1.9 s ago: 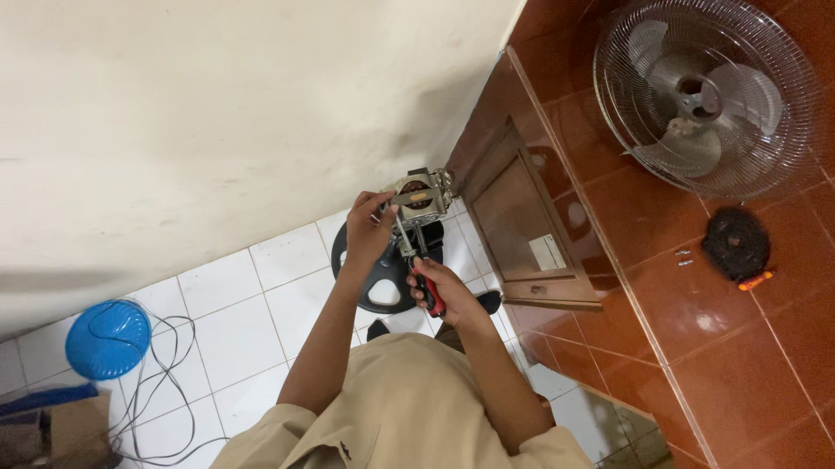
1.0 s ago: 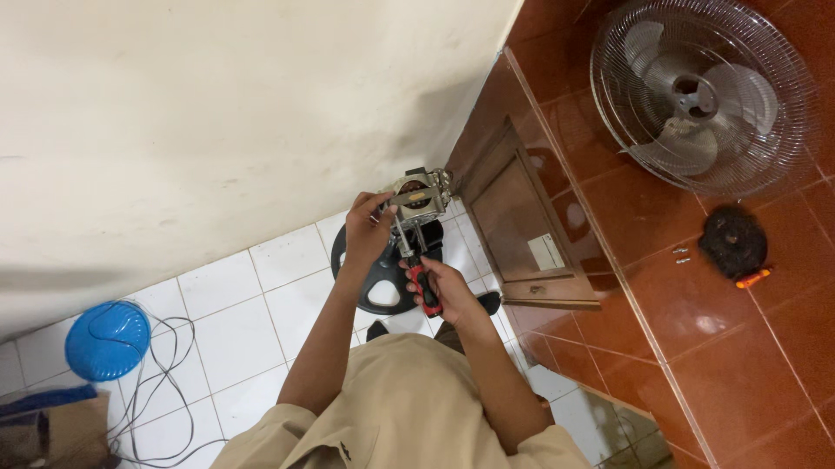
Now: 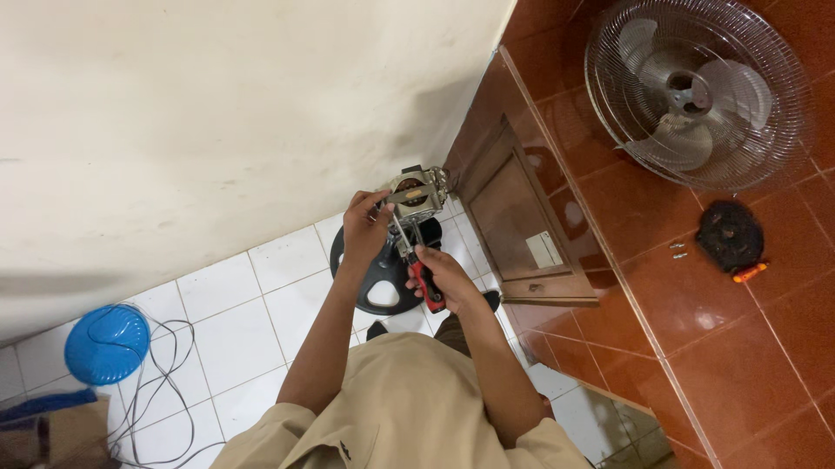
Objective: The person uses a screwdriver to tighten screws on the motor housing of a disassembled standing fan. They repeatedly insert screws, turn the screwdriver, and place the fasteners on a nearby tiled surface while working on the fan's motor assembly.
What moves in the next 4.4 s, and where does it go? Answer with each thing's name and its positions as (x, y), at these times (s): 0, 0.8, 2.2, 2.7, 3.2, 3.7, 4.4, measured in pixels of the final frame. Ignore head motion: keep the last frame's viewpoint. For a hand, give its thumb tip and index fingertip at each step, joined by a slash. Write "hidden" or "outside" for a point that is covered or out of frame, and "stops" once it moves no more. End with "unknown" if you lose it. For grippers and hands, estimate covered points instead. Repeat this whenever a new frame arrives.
left hand: (391, 206)/(390, 191) (393, 206)/(391, 189) (393, 205)/(392, 189) (384, 195)/(389, 190) (384, 190)/(387, 193) (381, 195)/(380, 197) (378, 196)/(375, 201)
right hand: (419, 245)/(413, 262) (414, 248)/(407, 258) (408, 259)/(406, 260) (407, 259)/(408, 259) (410, 252)/(408, 264) (408, 254)/(405, 266) (414, 249)/(401, 262)

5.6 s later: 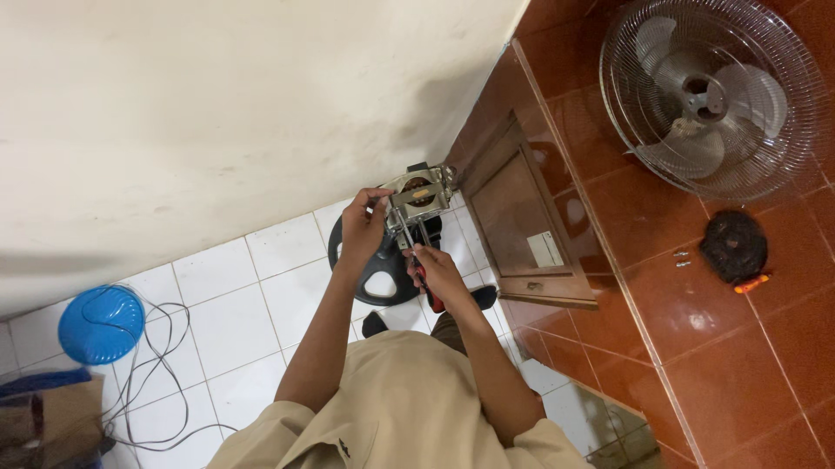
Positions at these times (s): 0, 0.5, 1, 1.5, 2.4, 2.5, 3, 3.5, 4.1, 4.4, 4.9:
red and black screwdriver: (417, 267) (419, 266) (419, 269) (426, 264) (415, 226) (415, 224) (407, 222) (404, 220) (419, 236) (430, 241) (438, 263)
long silver screw: hidden hidden hidden hidden hidden hidden hidden hidden hidden (394, 213) (413, 242)
left hand: (386, 198)/(390, 192) (393, 195)/(392, 192) (393, 194)/(389, 191) (395, 194)/(393, 192) (393, 193)/(391, 190) (391, 192)/(389, 190) (388, 196)/(389, 189) (391, 193)/(389, 189) (385, 197)/(382, 194) (397, 213)/(394, 209) (409, 242)/(410, 238)
right hand: (418, 247)/(405, 257) (417, 246)/(406, 260) (419, 246)/(408, 263) (415, 249)/(417, 267) (401, 213)/(407, 206) (401, 214)/(406, 206) (395, 214)/(402, 212) (394, 214)/(402, 212) (401, 224)/(408, 222) (407, 234)/(409, 237) (419, 250)/(419, 255)

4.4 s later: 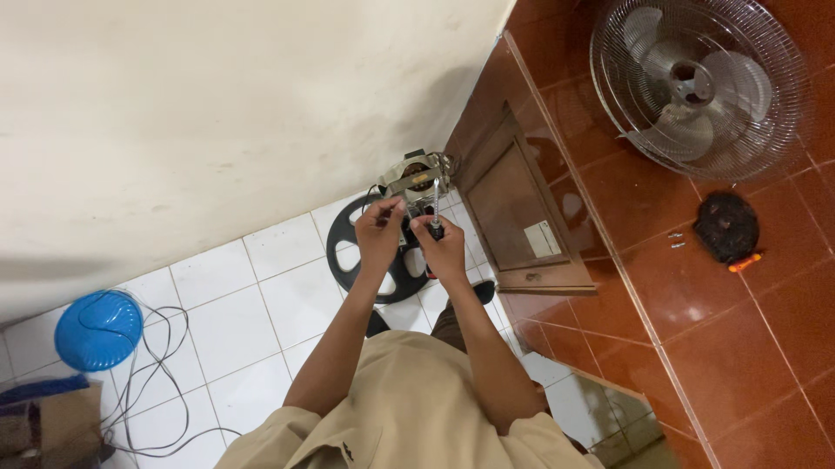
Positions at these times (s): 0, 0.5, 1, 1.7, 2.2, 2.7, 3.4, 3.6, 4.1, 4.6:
red and black screwdriver: (436, 231) (445, 252) (491, 275) (585, 316) (658, 350) (686, 326) (741, 277) (743, 259) (748, 251) (754, 246)
black plastic motor cover: (727, 227) (727, 227) (727, 227) (727, 227) (727, 227) (727, 227) (727, 227) (742, 208) (750, 199) (759, 186)
small orange screwdriver: (745, 263) (745, 263) (745, 263) (745, 263) (745, 263) (745, 263) (745, 263) (745, 263) (828, 233) outside
long silver screw: (401, 203) (419, 232) (463, 255) (557, 299) (630, 326) (645, 294) (674, 240) (684, 233) (687, 236) (723, 238)
left hand: (403, 204)/(400, 200) (415, 232)/(416, 229) (459, 257)/(459, 253) (557, 298)/(551, 293) (626, 324)/(618, 319) (648, 297)/(640, 294) (674, 239)/(668, 238) (686, 232)/(679, 232) (691, 236)/(683, 235) (724, 238)/(719, 236)
right hand: (414, 224)/(415, 227) (426, 239)/(425, 245) (469, 262)/(468, 266) (558, 303)/(556, 306) (636, 332)/(630, 338) (670, 319)/(672, 315) (723, 277)/(736, 276) (723, 262)/(743, 258) (729, 252)/(750, 251) (755, 227)/(763, 205)

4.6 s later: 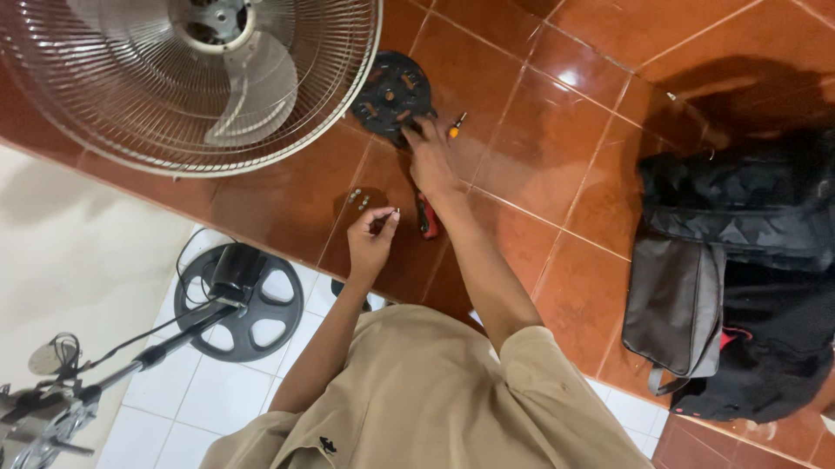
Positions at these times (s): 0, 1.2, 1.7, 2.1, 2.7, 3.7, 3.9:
black plastic motor cover: (391, 96) (426, 75) (415, 77) stops
long silver screw: (397, 211) (403, 148) (365, 194) (378, 208) (375, 210) (371, 202) (369, 202)
left hand: (395, 214)/(394, 210) (403, 149)/(400, 145) (362, 198)/(361, 195) (362, 223)/(357, 217) (370, 233)/(369, 227) (364, 221)/(365, 217) (357, 225)/(351, 222)
right hand: (421, 155)/(405, 128) (425, 128)/(428, 105) (370, 209)/(369, 192) (384, 215)/(386, 211) (379, 218)/(382, 216) (374, 211)/(378, 204) (371, 211)/(376, 204)

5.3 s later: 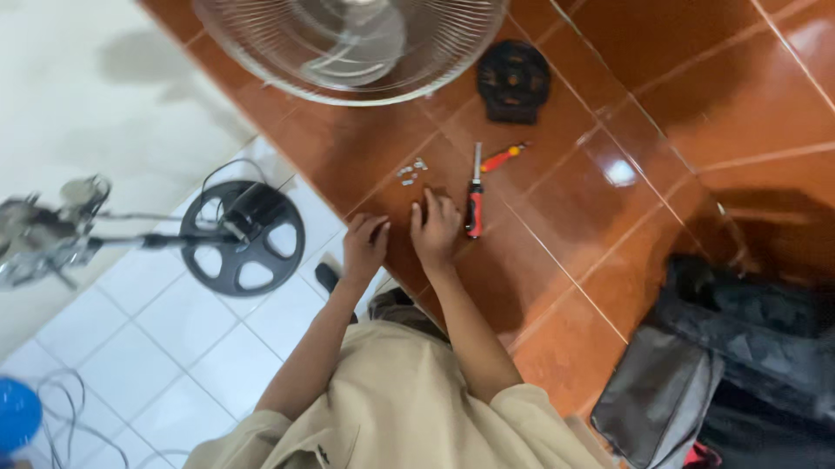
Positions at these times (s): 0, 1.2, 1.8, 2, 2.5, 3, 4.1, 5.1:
red and black screwdriver: (476, 194) (476, 194) (476, 194) (476, 194) (472, 217) (400, 226) (206, 343) (235, 309)
left hand: (387, 223)/(385, 216) (279, 328)/(280, 322) (378, 288)/(378, 278) (402, 275)/(402, 266) (420, 261)/(421, 253) (360, 282)/(361, 274) (158, 401)/(160, 388) (89, 358)/(75, 358)
right hand: (415, 204)/(428, 188) (279, 323)/(281, 313) (403, 276)/(406, 268) (440, 266)/(445, 259) (464, 248)/(484, 232) (383, 267)/(400, 246) (179, 387)/(175, 372) (212, 330)/(215, 331)

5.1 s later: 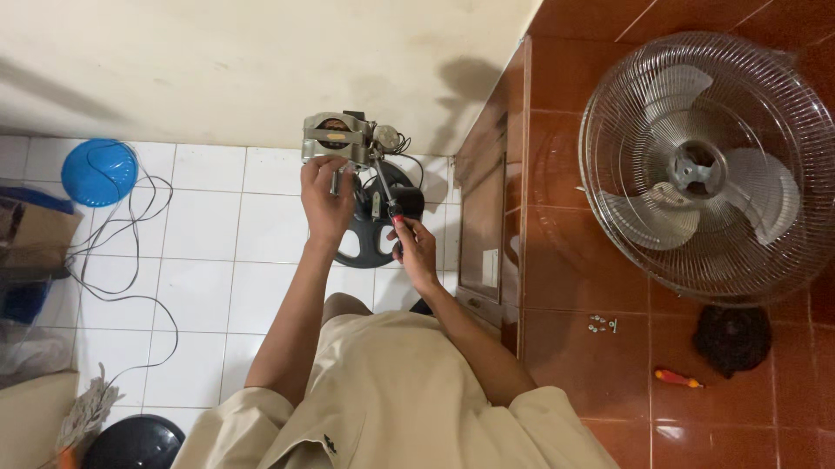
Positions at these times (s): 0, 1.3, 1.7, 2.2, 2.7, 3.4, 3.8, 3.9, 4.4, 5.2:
red and black screwdriver: (397, 218) (372, 211) (372, 208) (373, 209) (374, 208) (374, 208) (375, 207) (375, 207) (377, 207) (370, 206)
left hand: (348, 168)/(344, 160) (357, 144)/(360, 131) (359, 144)/(361, 128) (360, 143)/(362, 126) (363, 145)/(360, 127) (355, 147)/(361, 128) (353, 144)/(360, 127) (354, 147)/(360, 127) stops
right hand: (398, 222)/(392, 223) (374, 215)/(368, 215) (374, 214)/(369, 212) (374, 214)/(370, 215) (373, 212)/(370, 212) (375, 212)/(372, 215) (376, 212)/(372, 213) (376, 212)/(371, 213) (373, 213)/(375, 209) (383, 204)/(363, 209)

